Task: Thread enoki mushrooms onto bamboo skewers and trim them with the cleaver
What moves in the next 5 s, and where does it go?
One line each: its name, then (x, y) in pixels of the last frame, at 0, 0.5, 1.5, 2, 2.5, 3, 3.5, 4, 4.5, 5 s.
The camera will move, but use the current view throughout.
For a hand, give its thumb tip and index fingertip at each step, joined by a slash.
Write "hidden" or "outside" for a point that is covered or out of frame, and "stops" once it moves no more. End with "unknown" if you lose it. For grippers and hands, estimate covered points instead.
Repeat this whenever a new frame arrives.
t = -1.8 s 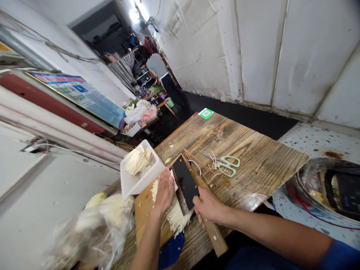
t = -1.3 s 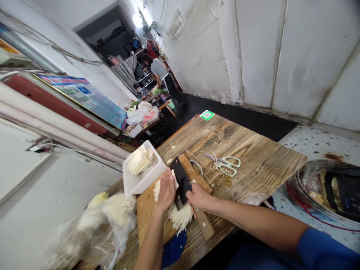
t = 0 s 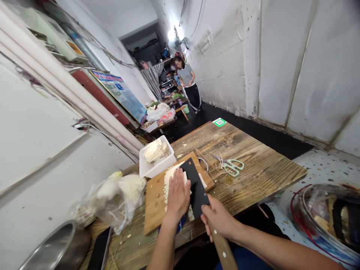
cleaver with wooden handle: (199, 197) (227, 180) (202, 164) (201, 167) stops
left hand: (187, 181)/(183, 169) (200, 183)/(192, 173) (182, 164)/(179, 157) (183, 164)/(181, 158) stops
right hand: (199, 209)/(199, 205) (229, 191)/(232, 191) (205, 170)/(206, 168) (205, 172)/(205, 171) (205, 173)/(205, 171) (206, 174)/(206, 172) (207, 175)/(206, 172) (206, 175)/(206, 172) (206, 175)/(205, 173) (203, 173)/(203, 172)

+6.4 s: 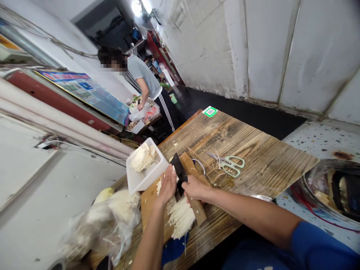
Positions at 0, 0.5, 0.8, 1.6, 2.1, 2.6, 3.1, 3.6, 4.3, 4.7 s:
cleaver with wooden handle: (182, 181) (157, 184) (125, 212) (223, 203) (203, 171) (201, 164) (199, 165) (200, 165) (201, 166) (197, 166)
thick enoki mushroom bunch: (163, 185) (163, 185) (163, 185) (163, 185) (163, 185) (174, 175) (176, 171) (173, 172) stops
flat slice of enoki mushrooms: (174, 178) (152, 173) (116, 188) (185, 199) (182, 206) stops
left hand: (174, 173)/(173, 165) (147, 175)/(147, 162) (110, 195)/(109, 171) (196, 197)/(190, 183) (184, 182)/(172, 167) (183, 178)/(176, 164) (175, 161)/(174, 154) (182, 162)/(179, 155) stops
right hand: (182, 186)/(182, 188) (156, 200)/(158, 196) (128, 231)/(129, 222) (226, 213)/(228, 211) (209, 178)/(210, 176) (204, 169)/(204, 168) (203, 171)/(204, 169) (206, 171)/(206, 169) (204, 172)/(205, 170) (199, 170)/(200, 171)

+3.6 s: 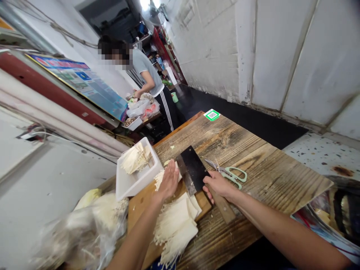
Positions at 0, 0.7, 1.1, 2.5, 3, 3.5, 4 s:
cleaver with wooden handle: (197, 176) (199, 177) (195, 176) (161, 165) (155, 227) (198, 237) (232, 145)
flat slice of enoki mushrooms: hidden hidden hidden (137, 174) (96, 263) outside (141, 268)
right hand: (203, 183)/(204, 181) (201, 184)/(202, 182) (195, 181)/(197, 183) (154, 166)/(154, 172) (158, 244)/(158, 247) (202, 248)/(201, 241) (242, 155)/(243, 150)

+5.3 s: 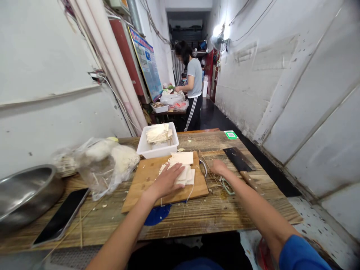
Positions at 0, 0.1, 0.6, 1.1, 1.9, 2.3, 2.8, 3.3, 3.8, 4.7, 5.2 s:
flat slice of enoki mushrooms: (178, 174) (178, 174) (178, 174) (180, 172) (161, 159) (123, 156) (81, 217) hidden (126, 249) (131, 245) (122, 248)
thin bamboo skewer: hidden hidden (218, 175) (215, 183) (210, 172) (187, 163) (200, 181) (214, 195) (210, 199) (210, 205) (209, 209)
left hand: (184, 185)/(185, 167) (187, 186)/(188, 166) (179, 183)/(188, 165) (181, 173)/(188, 158) (168, 151)/(170, 149) (130, 145)/(136, 141) (149, 187)/(158, 179) (161, 199)/(168, 191) (165, 202)/(163, 196) (166, 205)/(164, 198) (170, 207)/(168, 199)
right hand: (208, 165)/(210, 164) (210, 165)/(212, 166) (213, 180)/(216, 180) (212, 180)/(212, 178) (209, 172)/(208, 169) (194, 169)/(188, 166) (213, 189)/(196, 180) (232, 205)/(212, 196) (231, 212)/(209, 200) (230, 216)/(209, 203) (233, 219)/(211, 207)

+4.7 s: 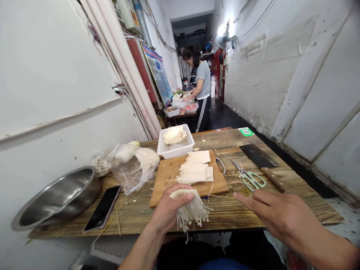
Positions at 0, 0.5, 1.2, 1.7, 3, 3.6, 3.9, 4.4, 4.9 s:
flat slice of enoki mushrooms: (191, 207) (192, 208) (190, 208) (190, 209) (192, 210) (199, 216) (202, 220) (209, 220) (213, 222)
thin bamboo skewer: (236, 197) (237, 200) (237, 200) (237, 200) (238, 203) (235, 210) (234, 213) (237, 213) (239, 213)
left hand: (194, 196)/(190, 190) (198, 198)/(194, 192) (196, 197)/(193, 193) (196, 197)/(192, 192) (200, 200)/(196, 196) (208, 211)/(206, 206) (211, 215)/(209, 210) (220, 216)/(218, 207) (220, 216)/(220, 213)
right hand: (259, 208)/(235, 195) (264, 209)/(238, 198) (265, 211)/(240, 199) (266, 210)/(240, 199) (268, 211)/(240, 200) (257, 217)/(231, 208) (257, 217)/(232, 209) (256, 221)/(232, 211) (263, 219)/(238, 212)

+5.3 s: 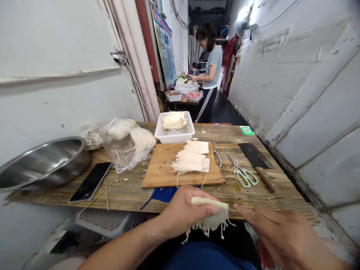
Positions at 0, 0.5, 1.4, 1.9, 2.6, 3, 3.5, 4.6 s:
flat slice of enoki mushrooms: (213, 214) (213, 206) (217, 213) (223, 209) (224, 218) (223, 225) (221, 217) (224, 228)
thin bamboo skewer: (236, 210) (236, 204) (239, 211) (246, 209) (251, 214) (248, 212) (249, 211) (252, 216)
left hand: (222, 211)/(220, 208) (216, 202)/(220, 197) (226, 213)/(229, 212) (215, 208)/(223, 204) (222, 211)/(230, 215) (225, 213)/(234, 213) (220, 205)/(227, 201) (226, 215)/(233, 213)
right hand: (261, 220)/(234, 210) (259, 213)/(235, 200) (254, 218)/(230, 213) (258, 215)/(234, 207) (261, 218)/(240, 209) (256, 218)/(237, 211) (258, 219)/(235, 203) (261, 225)/(234, 211)

